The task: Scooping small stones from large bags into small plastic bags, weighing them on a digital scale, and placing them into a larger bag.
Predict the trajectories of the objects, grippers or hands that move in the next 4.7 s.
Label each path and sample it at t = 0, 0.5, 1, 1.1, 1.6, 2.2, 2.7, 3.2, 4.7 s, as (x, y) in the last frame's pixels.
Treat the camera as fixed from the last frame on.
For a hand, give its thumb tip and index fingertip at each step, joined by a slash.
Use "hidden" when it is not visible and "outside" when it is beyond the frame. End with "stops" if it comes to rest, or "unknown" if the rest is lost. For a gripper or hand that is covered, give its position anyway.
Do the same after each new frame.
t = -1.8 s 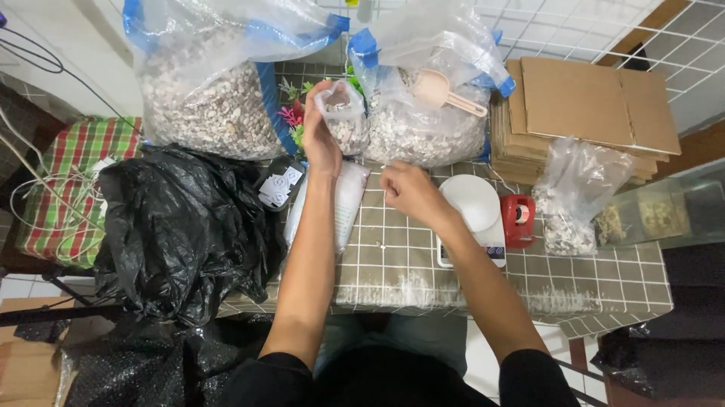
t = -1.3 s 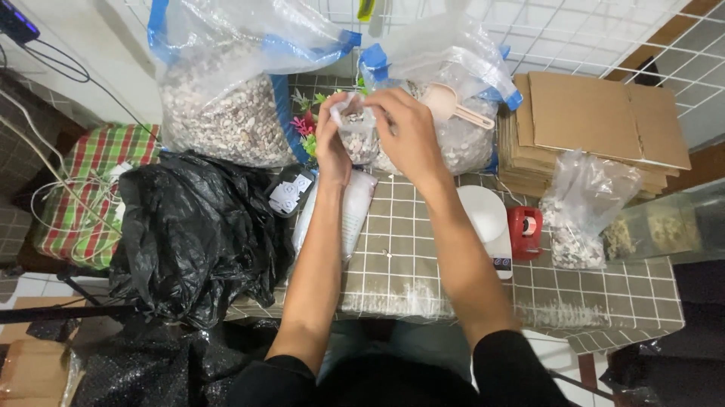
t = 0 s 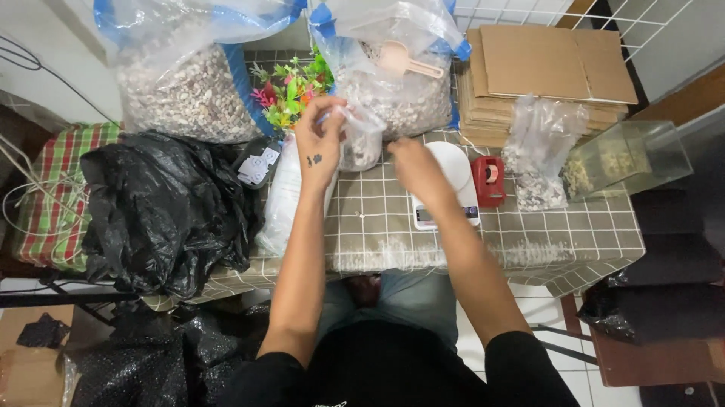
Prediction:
small clear plastic bag of stones: (358, 139) (335, 137) (361, 133) (383, 139) (520, 119) (519, 128) (516, 132) (511, 137) (448, 129)
white digital scale: (449, 184) (449, 184) (449, 184) (449, 184) (450, 186) (436, 178) stops
left hand: (339, 106)/(342, 98) (305, 123)/(304, 114) (343, 116)/(352, 109) (369, 118)/(380, 113) (457, 235)/(455, 162) (446, 226)/(447, 206) (435, 216)/(441, 192) (409, 153)/(418, 147) (411, 155)/(422, 135)
right hand: (398, 161)/(388, 154) (374, 160)/(372, 154) (363, 157)/(375, 101) (377, 145)/(383, 124) (516, 106)/(526, 93) (524, 109)/(526, 100) (522, 114)/(522, 113) (525, 118)/(531, 104) (436, 147)/(456, 115)

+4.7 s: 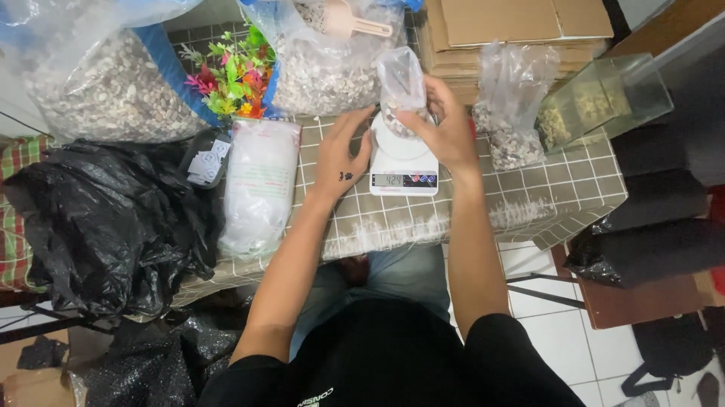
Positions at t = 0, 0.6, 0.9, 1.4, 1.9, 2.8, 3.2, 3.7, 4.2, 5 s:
small clear plastic bag of stones: (402, 96) (399, 98) (399, 98) (399, 98) (399, 98) (418, 117) (429, 122) (440, 114) (423, 121) (414, 126)
pale pink plastic scoop: (349, 20) (349, 20) (350, 22) outside (482, 83) (438, 166) (495, 123) (463, 139) (452, 127) (436, 130)
left hand: (368, 129)/(376, 106) (368, 130)/(371, 100) (370, 130)/(370, 100) (370, 128)/(370, 101) (373, 87)/(366, 59) (412, 102)/(416, 91) (424, 111)/(423, 100) (446, 116)/(447, 107) (411, 137)/(410, 101) (410, 147)/(410, 106)
right hand: (392, 118)/(410, 78) (468, 79)/(461, 64) (386, 17)/outside (435, 4)/outside (576, 68)/(556, 72) (447, 107)/(440, 140) (560, 101)/(538, 101) (451, 121)/(456, 121) (463, 137)/(458, 130) (460, 126)/(449, 129)

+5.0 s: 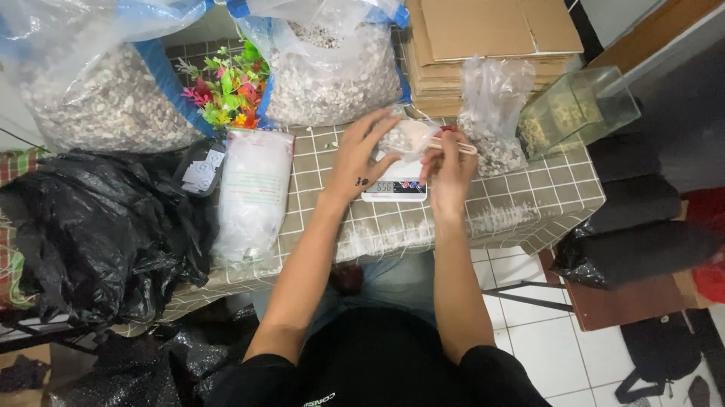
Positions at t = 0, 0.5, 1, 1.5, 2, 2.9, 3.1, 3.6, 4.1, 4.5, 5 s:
small clear plastic bag of stones: (406, 135) (397, 124) (393, 124) (396, 120) (395, 127) (400, 133) (397, 133) (399, 135) (399, 131) (396, 126) (389, 131)
pale pink plastic scoop: (426, 139) (453, 124) (363, 23) (463, 94) (427, 122) (433, 132) (424, 133) (418, 138) (432, 137) (455, 124) (353, 30)
left hand: (402, 154)/(402, 115) (386, 130)/(384, 111) (387, 130)/(383, 113) (386, 128)/(380, 111) (401, 149)/(384, 109) (386, 147)/(391, 107) (378, 148)/(391, 107) (376, 150)/(391, 105) (399, 149)/(399, 115) (389, 137)/(389, 114) (394, 138)/(389, 118)
right hand: (449, 134)/(438, 137) (490, 125)/(476, 126) (374, 18)/(370, 13) (515, 88)/(486, 88) (454, 106)/(437, 117) (457, 118)/(441, 133) (447, 118)/(432, 129) (447, 125)/(430, 132) (469, 133)/(451, 135) (494, 117)/(477, 126) (363, 34)/(362, 20)

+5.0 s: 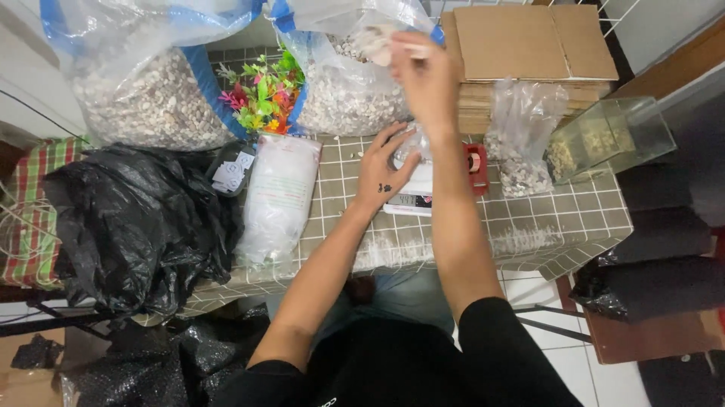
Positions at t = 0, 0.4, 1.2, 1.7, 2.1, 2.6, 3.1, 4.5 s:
small clear plastic bag of stones: (412, 145) (424, 150) (421, 146) (424, 147) (422, 147) (422, 147) (429, 143) (415, 147)
pale pink plastic scoop: (385, 46) (476, 93) (457, 151) (462, 154) (459, 153) (448, 149) (462, 145) (416, 58)
left hand: (418, 152)/(414, 132) (422, 163)/(417, 126) (394, 146)/(404, 132) (411, 153)/(407, 134) (417, 156)/(403, 134) (416, 155)/(402, 134) (421, 160)/(426, 155) (398, 156)/(406, 145)
right hand: (394, 51)/(394, 38) (507, 97)/(495, 91) (479, 145)/(467, 151) (478, 147)/(469, 154) (488, 143)/(470, 152) (471, 139)/(457, 148) (493, 141)/(473, 147) (420, 66)/(423, 49)

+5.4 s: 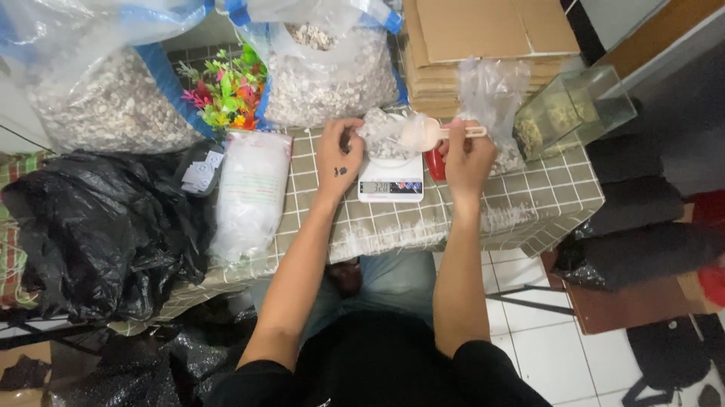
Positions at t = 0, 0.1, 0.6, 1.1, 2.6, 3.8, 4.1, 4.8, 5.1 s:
pale pink plastic scoop: (433, 133) (434, 135) (422, 132) (419, 133) (396, 28) (439, 142) (431, 140) (412, 135) (431, 135)
left hand: (354, 135)/(360, 124) (357, 136)/(361, 125) (367, 137)/(369, 124) (369, 134)/(369, 121) (321, 121)/(319, 106) (362, 133)/(366, 119) (364, 133)/(368, 121) stops
right hand: (457, 122)/(443, 133) (459, 121)/(446, 133) (449, 119)/(429, 129) (446, 122)/(427, 129) (423, 18)/(414, 20) (468, 124)/(449, 136) (459, 130)/(444, 139) (436, 125)/(419, 131) (459, 130)/(441, 134)

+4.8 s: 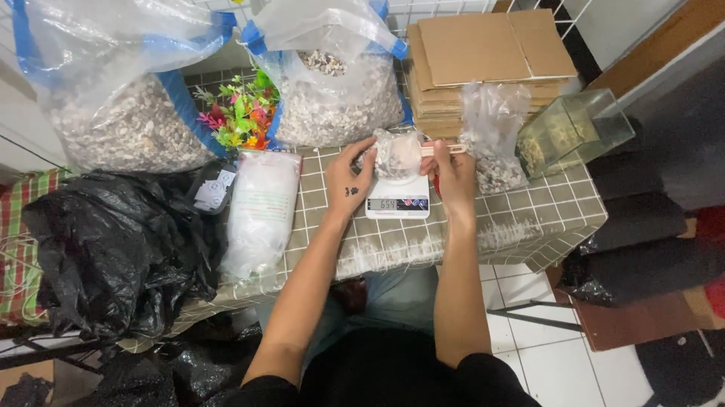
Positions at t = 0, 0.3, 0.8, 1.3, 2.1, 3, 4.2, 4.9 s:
pale pink plastic scoop: (418, 151) (436, 151) (476, 154) (438, 68) (485, 149) (451, 158) (440, 147) (486, 154)
left hand: (373, 148)/(376, 137) (376, 147)/(377, 141) (349, 137)/(354, 128) (339, 138)/(346, 132) (364, 159)/(378, 136) (387, 183)/(398, 140) (383, 165)/(382, 124) (385, 158)/(387, 155)
right hand: (441, 142)/(425, 148) (463, 147)/(446, 150) (512, 152)/(494, 154) (475, 58)/(464, 63) (523, 130)/(501, 142) (473, 141)/(461, 156) (471, 138)/(453, 146) (526, 150)/(503, 151)

